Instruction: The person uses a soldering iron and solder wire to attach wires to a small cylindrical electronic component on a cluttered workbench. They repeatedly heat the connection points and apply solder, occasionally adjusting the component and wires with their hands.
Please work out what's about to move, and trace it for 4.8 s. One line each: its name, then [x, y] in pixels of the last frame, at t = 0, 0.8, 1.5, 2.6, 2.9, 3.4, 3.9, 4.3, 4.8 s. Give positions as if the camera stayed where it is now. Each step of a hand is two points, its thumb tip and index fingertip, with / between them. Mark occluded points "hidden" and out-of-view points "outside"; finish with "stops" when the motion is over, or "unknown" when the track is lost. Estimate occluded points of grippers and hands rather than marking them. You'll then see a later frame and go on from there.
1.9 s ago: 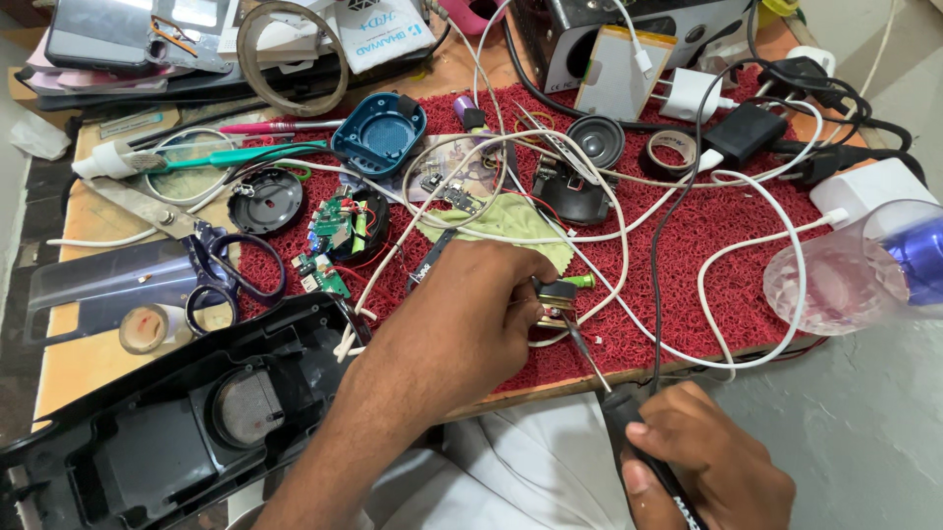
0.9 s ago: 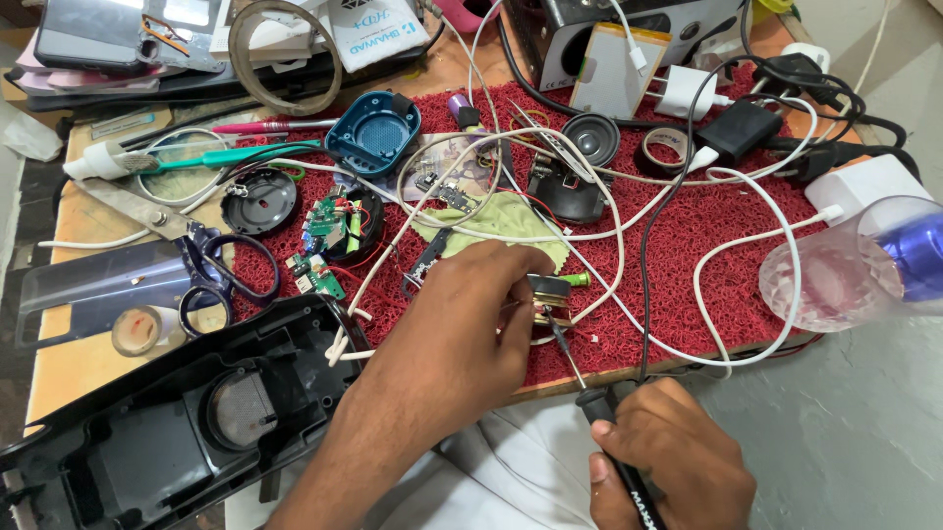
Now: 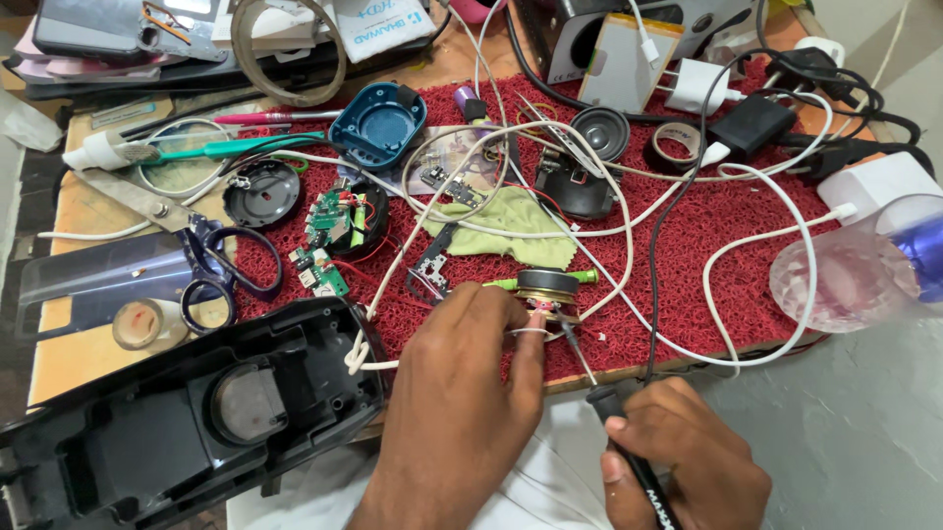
black soldering iron: [614, 418] [619, 423] [622, 415] [628, 411] [638, 419] [626, 415] [636, 412] [629, 413] [628, 411]
knotted white cable with thin wire leads: [362, 358] [360, 355] [358, 340] [358, 330] stops
left hand: [534, 332]/[512, 329] [536, 320]/[511, 322] [533, 303]/[511, 298] [537, 295]/[512, 289] [540, 297]/[512, 295] [540, 295]/[515, 293] [540, 303]/[517, 300] stops
right hand: [615, 443]/[627, 425] [622, 444]/[632, 429] [624, 440]/[634, 424] [629, 440]/[644, 421] [645, 449]/[654, 421] [635, 448]/[646, 423] [641, 439]/[655, 413] stops

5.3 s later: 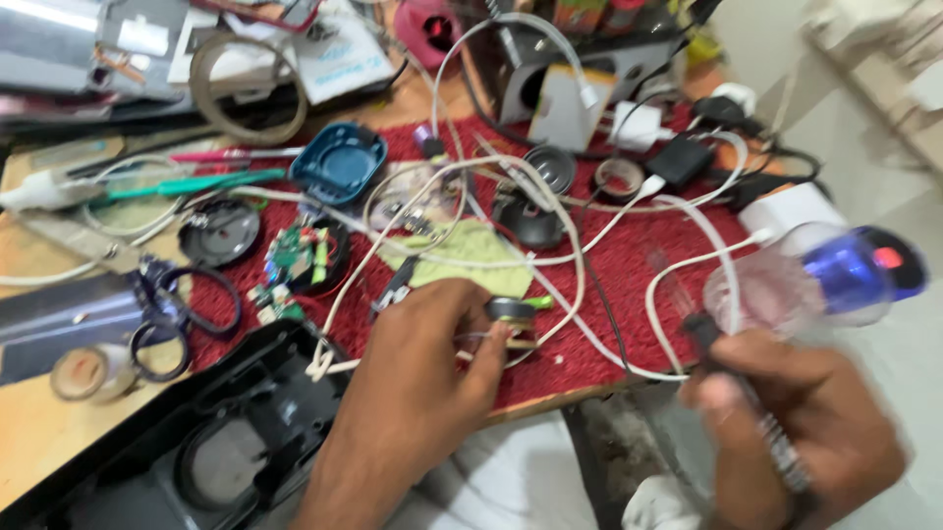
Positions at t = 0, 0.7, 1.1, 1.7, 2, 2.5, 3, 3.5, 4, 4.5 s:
black soldering iron: [718, 358] outside outside outside outside [788, 135] [646, 419] [622, 431] [609, 427] [602, 432]
knotted white cable with thin wire leads: [324, 364] [315, 362] [325, 354] [340, 352] [342, 356] [322, 358] stops
left hand: [506, 328]/[478, 327] [498, 331]/[471, 326] [500, 328]/[470, 326] [498, 328]/[465, 324] [490, 334]/[465, 329] [481, 330]/[456, 325] [494, 333]/[469, 335] stops
right hand: [722, 386]/[738, 367] outside outside outside outside [832, 216]/[812, 187] [681, 476]/[682, 434] [638, 471]/[650, 436] [630, 466]/[637, 431] [616, 477]/[618, 451]

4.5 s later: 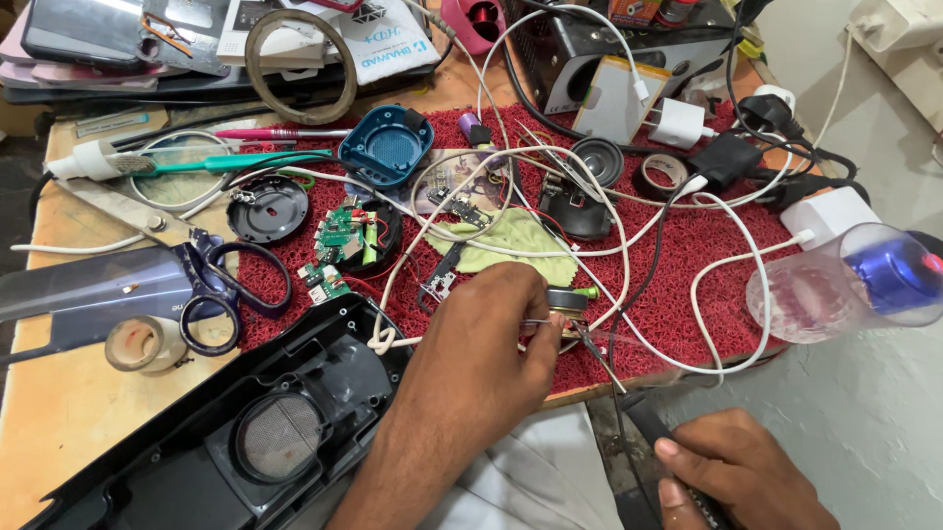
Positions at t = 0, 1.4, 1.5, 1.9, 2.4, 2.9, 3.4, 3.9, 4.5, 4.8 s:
black soldering iron: [648, 424] [634, 433] [627, 429] [632, 429] [626, 429] [632, 429] [629, 429] [625, 430] stops
left hand: [555, 326]/[529, 322] [555, 325]/[528, 325] [556, 327]/[526, 327] [555, 328]/[526, 330] [559, 330]/[529, 327] [553, 349]/[556, 281] [553, 345]/[555, 291] stops
right hand: [660, 468]/[667, 443] [640, 456]/[647, 422] [636, 454]/[642, 420] [638, 451]/[643, 418] [629, 449]/[635, 418] [647, 445]/[646, 415] [646, 444]/[644, 416] [642, 444]/[639, 415] [622, 454]/[620, 426] [613, 453]/[618, 422]

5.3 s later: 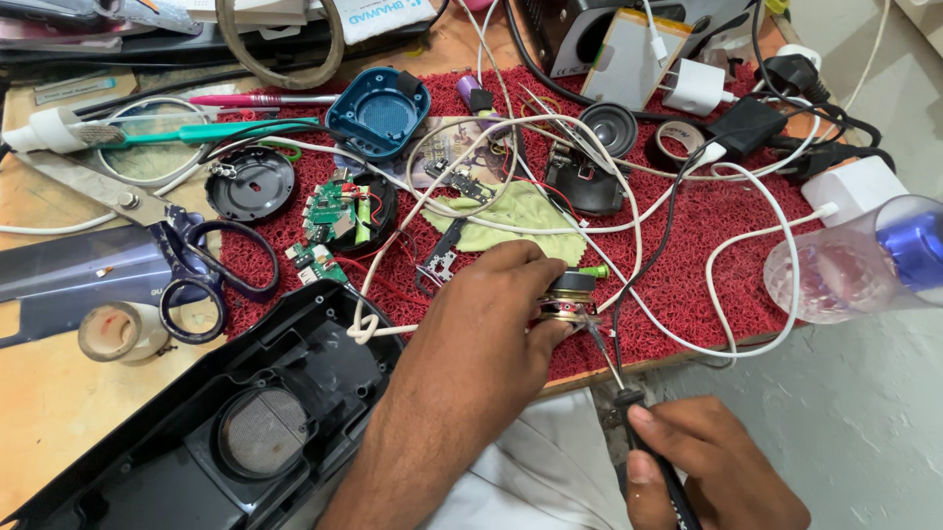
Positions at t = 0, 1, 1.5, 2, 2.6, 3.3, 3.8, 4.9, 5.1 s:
black soldering iron: [637, 421] [636, 425] [636, 426] [643, 424] [664, 423] [649, 420] [647, 415] [636, 417] [636, 417]
knotted white cable with thin wire leads: [367, 328] [366, 332] [366, 332] [364, 333] [367, 335] [373, 342] stops
left hand: [562, 334]/[561, 270] [561, 338]/[551, 306] [560, 340]/[549, 319] [561, 340]/[548, 322] [558, 307]/[558, 298] [563, 307]/[562, 299] [570, 306]/[573, 301] [574, 309]/[574, 277] [573, 313]/[575, 281]
right hand: [637, 445]/[643, 413] [634, 445]/[645, 414] [633, 452]/[642, 418] [644, 448]/[655, 419] [665, 445]/[673, 415] [650, 444]/[659, 415] [647, 437]/[655, 410] [634, 435]/[648, 410] [633, 441]/[645, 413]

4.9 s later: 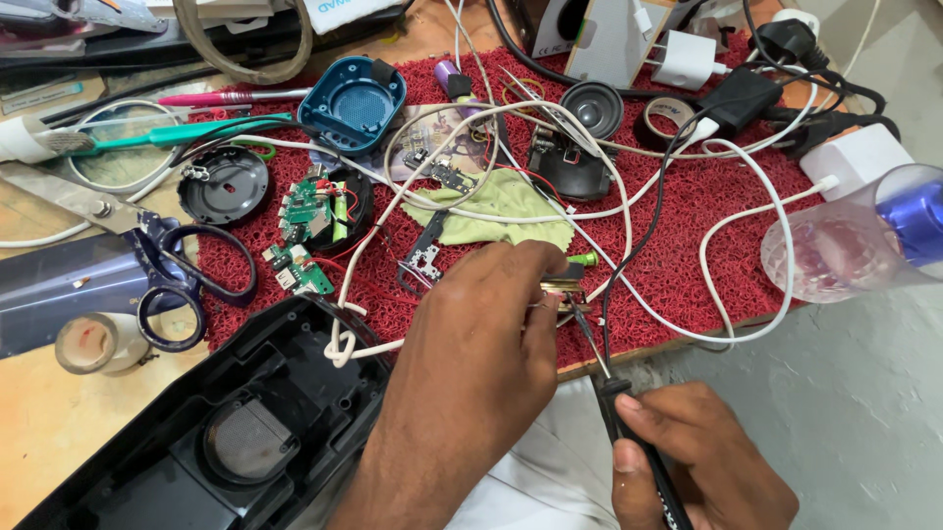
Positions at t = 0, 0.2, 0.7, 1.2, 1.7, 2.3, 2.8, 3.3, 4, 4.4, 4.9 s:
long black plastic speaker casing: [199, 448] [199, 448] [199, 448] [199, 448] [199, 448] [219, 467] [264, 401] [248, 390] stops
knotted white cable with thin wire leads: [343, 349] [344, 347] [341, 349] [342, 350] [342, 353] [349, 368] [401, 266] [395, 251] [387, 230] stops
left hand: [553, 301]/[551, 268] [553, 305]/[552, 272] [553, 322]/[548, 308] [558, 319]/[549, 301] [547, 324]/[550, 306] [401, 466]/[314, 294] [402, 445]/[310, 232] [498, 342]/[556, 230] [550, 311]/[498, 303] [485, 309]/[502, 267] [519, 329]/[526, 315]
right hand: [623, 428]/[635, 401] [621, 434]/[633, 404] [624, 436]/[634, 406] [616, 442]/[617, 409] [615, 437]/[620, 406] [623, 445]/[628, 415] [622, 447]/[625, 416] [614, 451]/[619, 415] [611, 443]/[616, 411] stops

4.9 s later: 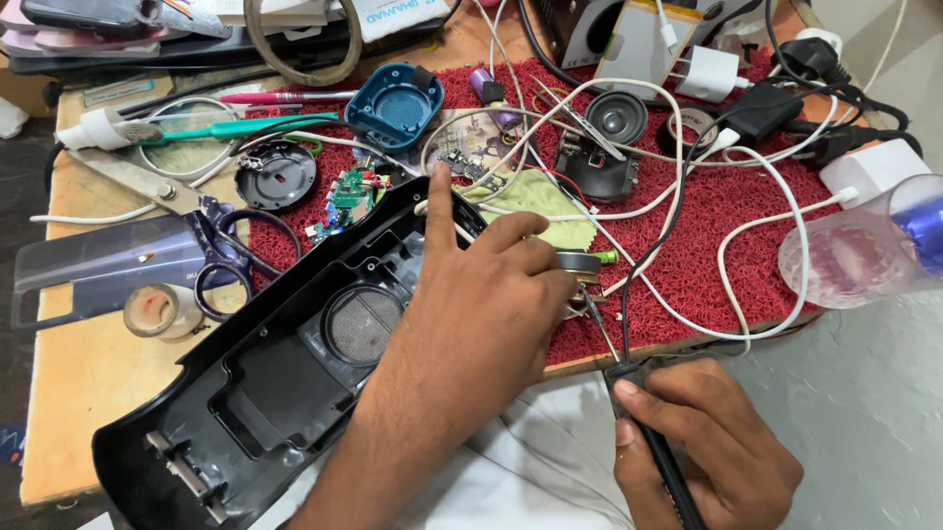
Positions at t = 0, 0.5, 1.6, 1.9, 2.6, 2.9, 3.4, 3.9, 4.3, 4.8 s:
black soldering iron: [634, 392] [635, 396] [637, 395] [648, 395] [665, 401] [672, 404] [672, 404] [665, 405] stops
knotted white cable with thin wire leads: [427, 209] [428, 211] [434, 213] [434, 213] [435, 216] [437, 216] [446, 216] stops
left hand: [542, 309]/[549, 298] [536, 308]/[545, 298] [547, 307]/[546, 305] [546, 304]/[545, 305] [538, 321]/[567, 295] [544, 338]/[566, 307] [571, 323]/[584, 317] [559, 342]/[576, 331] stops
right hand: [629, 418]/[632, 382] [631, 419]/[633, 387] [632, 418]/[637, 385] [639, 416]/[648, 391] [660, 421]/[672, 395] [664, 424]/[679, 401] [666, 426]/[677, 400] [657, 428]/[669, 396] stops

